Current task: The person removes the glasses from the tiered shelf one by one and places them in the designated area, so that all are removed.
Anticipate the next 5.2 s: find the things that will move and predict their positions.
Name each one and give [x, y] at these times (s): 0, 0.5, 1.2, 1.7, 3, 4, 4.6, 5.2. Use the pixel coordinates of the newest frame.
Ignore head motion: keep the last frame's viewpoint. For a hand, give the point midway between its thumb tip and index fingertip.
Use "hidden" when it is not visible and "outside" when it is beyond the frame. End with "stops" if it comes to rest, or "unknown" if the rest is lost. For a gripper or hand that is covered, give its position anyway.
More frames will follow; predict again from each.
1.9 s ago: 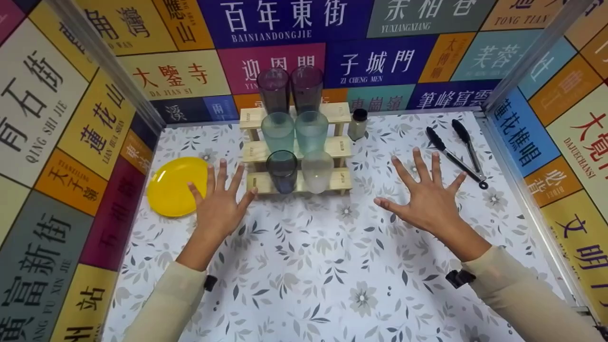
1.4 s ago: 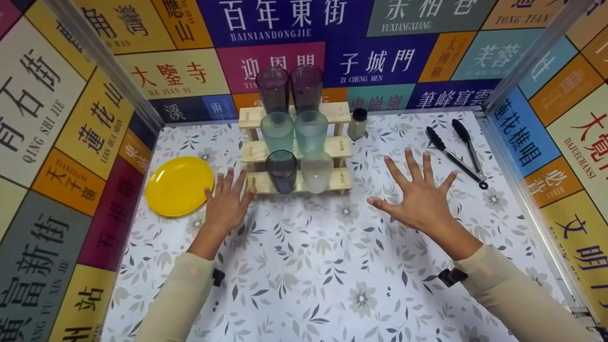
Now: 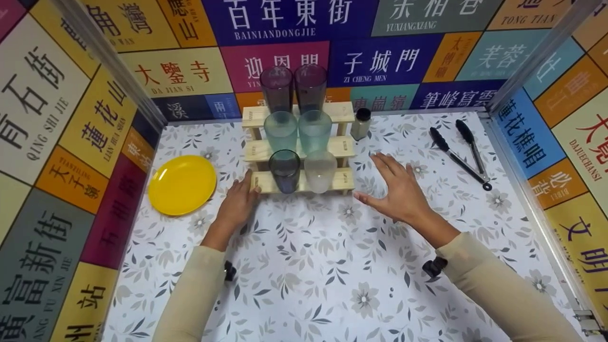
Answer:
frosted white glass: [319, 172] [319, 172] [319, 172] [320, 171] [325, 169] [353, 165] [372, 162] [379, 159]
right hand: [370, 171] [355, 168] [334, 165] [326, 164] [328, 161] [356, 156] [375, 151] [383, 148]

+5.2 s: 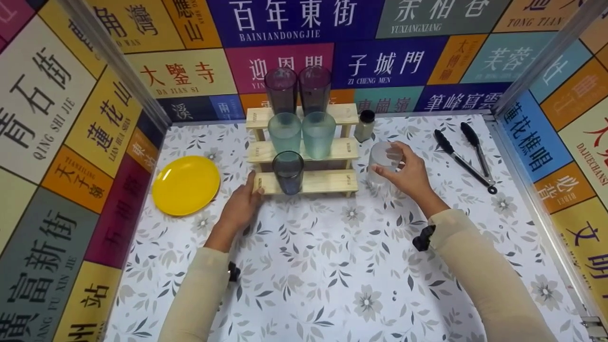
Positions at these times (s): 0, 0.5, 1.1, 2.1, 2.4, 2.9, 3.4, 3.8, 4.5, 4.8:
right hand: [387, 151] [388, 151] [388, 151] [387, 148] [379, 149] [342, 160] [305, 169] [294, 164] stops

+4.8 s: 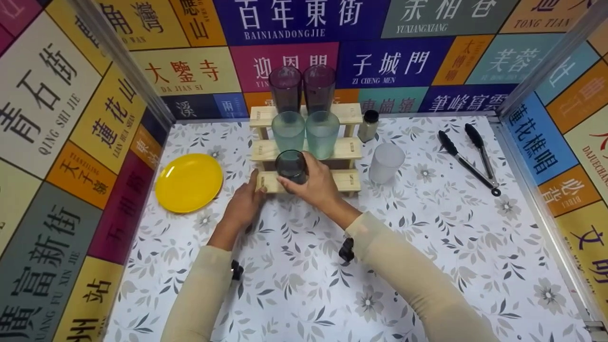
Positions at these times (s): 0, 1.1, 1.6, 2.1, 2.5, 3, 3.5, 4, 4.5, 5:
dark smoky gray glass: [292, 169] [294, 170] [303, 170] [323, 169] [340, 170] [359, 174] [381, 178] [402, 177] [416, 174] [421, 167]
right hand: [293, 161] [295, 163] [304, 163] [325, 164] [342, 164] [361, 166] [383, 170] [405, 169] [420, 164] [427, 156]

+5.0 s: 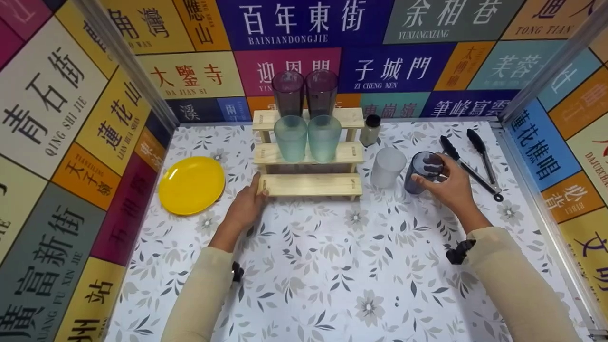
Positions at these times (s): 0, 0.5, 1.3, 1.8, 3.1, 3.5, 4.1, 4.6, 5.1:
right hand: [429, 161] [424, 157] [423, 155] [427, 148] [348, 136] [336, 131] [327, 127] stops

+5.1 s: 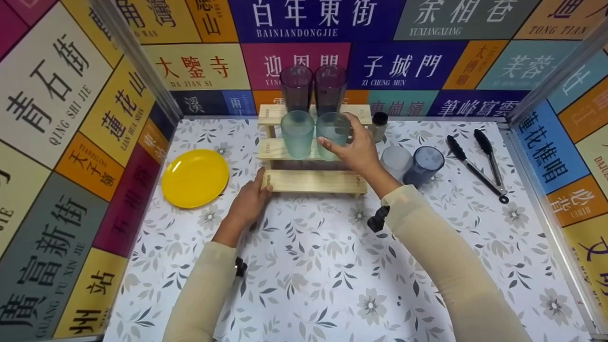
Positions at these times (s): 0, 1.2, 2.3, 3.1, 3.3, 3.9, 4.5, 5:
frosted teal glass: [333, 135] [363, 138] [400, 140] [430, 141] [436, 142] [456, 141] [471, 141] [470, 151]
right hand: [335, 123] [365, 127] [403, 127] [433, 127] [438, 127] [460, 125] [476, 125] [475, 136]

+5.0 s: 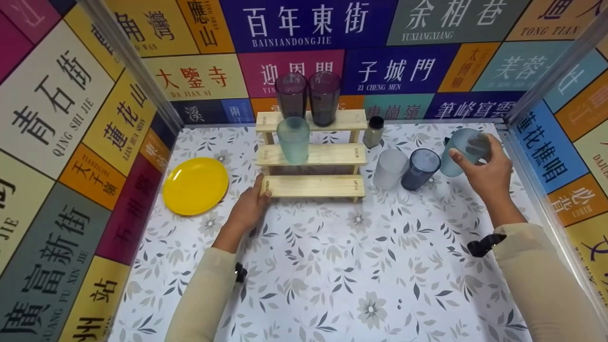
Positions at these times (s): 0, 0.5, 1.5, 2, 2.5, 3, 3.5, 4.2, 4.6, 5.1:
frosted teal glass: [464, 152] [456, 163] [449, 169] stops
right hand: [470, 138] [465, 150] [456, 157] [457, 158] [462, 154] [459, 144] [430, 140] [386, 141] [365, 143] [342, 145]

